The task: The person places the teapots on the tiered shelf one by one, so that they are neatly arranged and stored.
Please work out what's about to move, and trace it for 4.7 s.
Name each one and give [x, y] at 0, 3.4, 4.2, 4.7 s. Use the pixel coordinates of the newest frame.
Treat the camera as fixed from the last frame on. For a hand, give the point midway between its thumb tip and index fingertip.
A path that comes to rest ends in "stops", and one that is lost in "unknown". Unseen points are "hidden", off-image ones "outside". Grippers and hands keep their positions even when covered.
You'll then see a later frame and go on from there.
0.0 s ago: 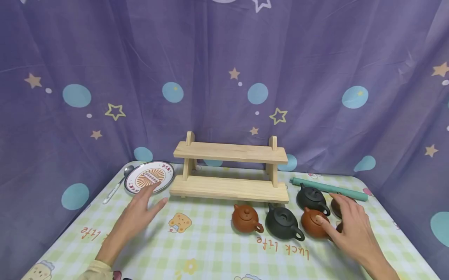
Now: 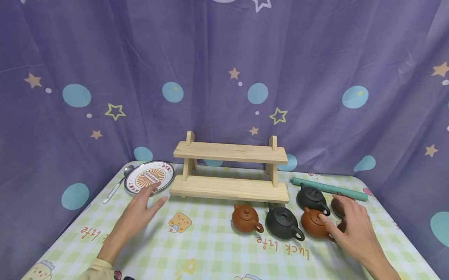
dark brown clay teapot: hidden hidden [349, 213] [337, 206]

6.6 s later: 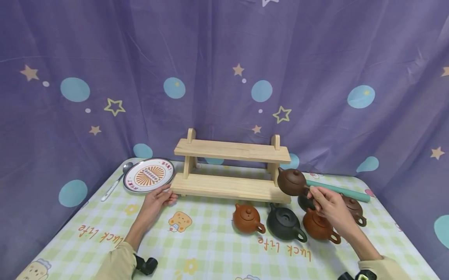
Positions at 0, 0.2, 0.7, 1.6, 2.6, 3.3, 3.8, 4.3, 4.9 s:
dark brown clay teapot: [292, 182] [288, 180] [277, 174] [259, 163] [241, 154] [230, 150] [226, 146] [224, 144] [219, 142]
right hand: [305, 194] [300, 190] [289, 183] [270, 171] [251, 162] [239, 157] [234, 153] [230, 151] [224, 148]

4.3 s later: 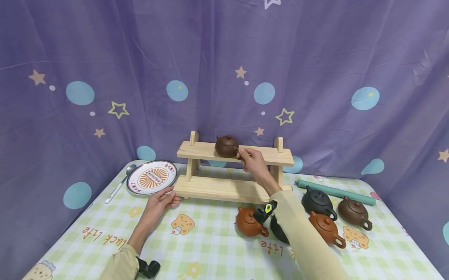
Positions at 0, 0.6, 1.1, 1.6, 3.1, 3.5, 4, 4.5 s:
dark brown clay teapot: [227, 146] [222, 144] [217, 144] stops
right hand: [233, 153] [227, 150] [222, 150] [224, 150] [270, 173] [286, 183] [309, 198] [330, 212]

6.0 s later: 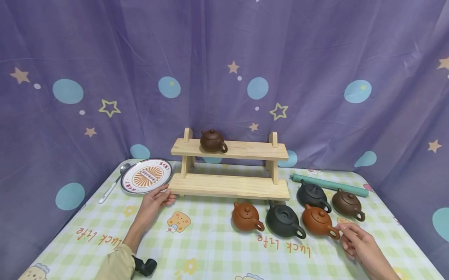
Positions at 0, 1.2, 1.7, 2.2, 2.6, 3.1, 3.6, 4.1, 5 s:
orange-red clay teapot: [317, 221] [317, 221] [317, 221] [317, 220] [317, 216] [312, 210] [305, 202] [299, 196] [287, 185]
right hand: [331, 226] [326, 232] [328, 231] [329, 231] [330, 227] [325, 218] [319, 210] [313, 203] [300, 191]

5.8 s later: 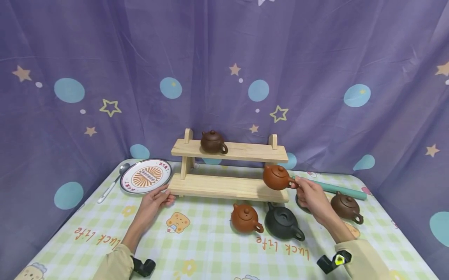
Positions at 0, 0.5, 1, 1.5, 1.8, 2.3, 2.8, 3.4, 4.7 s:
orange-red clay teapot: [276, 177] [271, 173] [266, 167] [260, 162] [256, 159] [252, 155] [247, 151] [242, 147] [238, 144]
right hand: [288, 183] [282, 178] [277, 172] [272, 166] [267, 163] [262, 159] [257, 155] [251, 151] [245, 147]

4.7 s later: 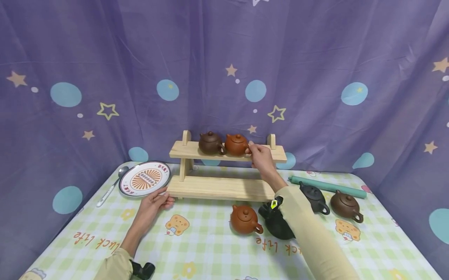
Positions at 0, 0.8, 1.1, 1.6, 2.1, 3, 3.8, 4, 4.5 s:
right hand: [243, 147] [241, 146] [241, 147] [247, 146] [256, 153] [275, 177] [292, 198] [294, 204] [298, 219]

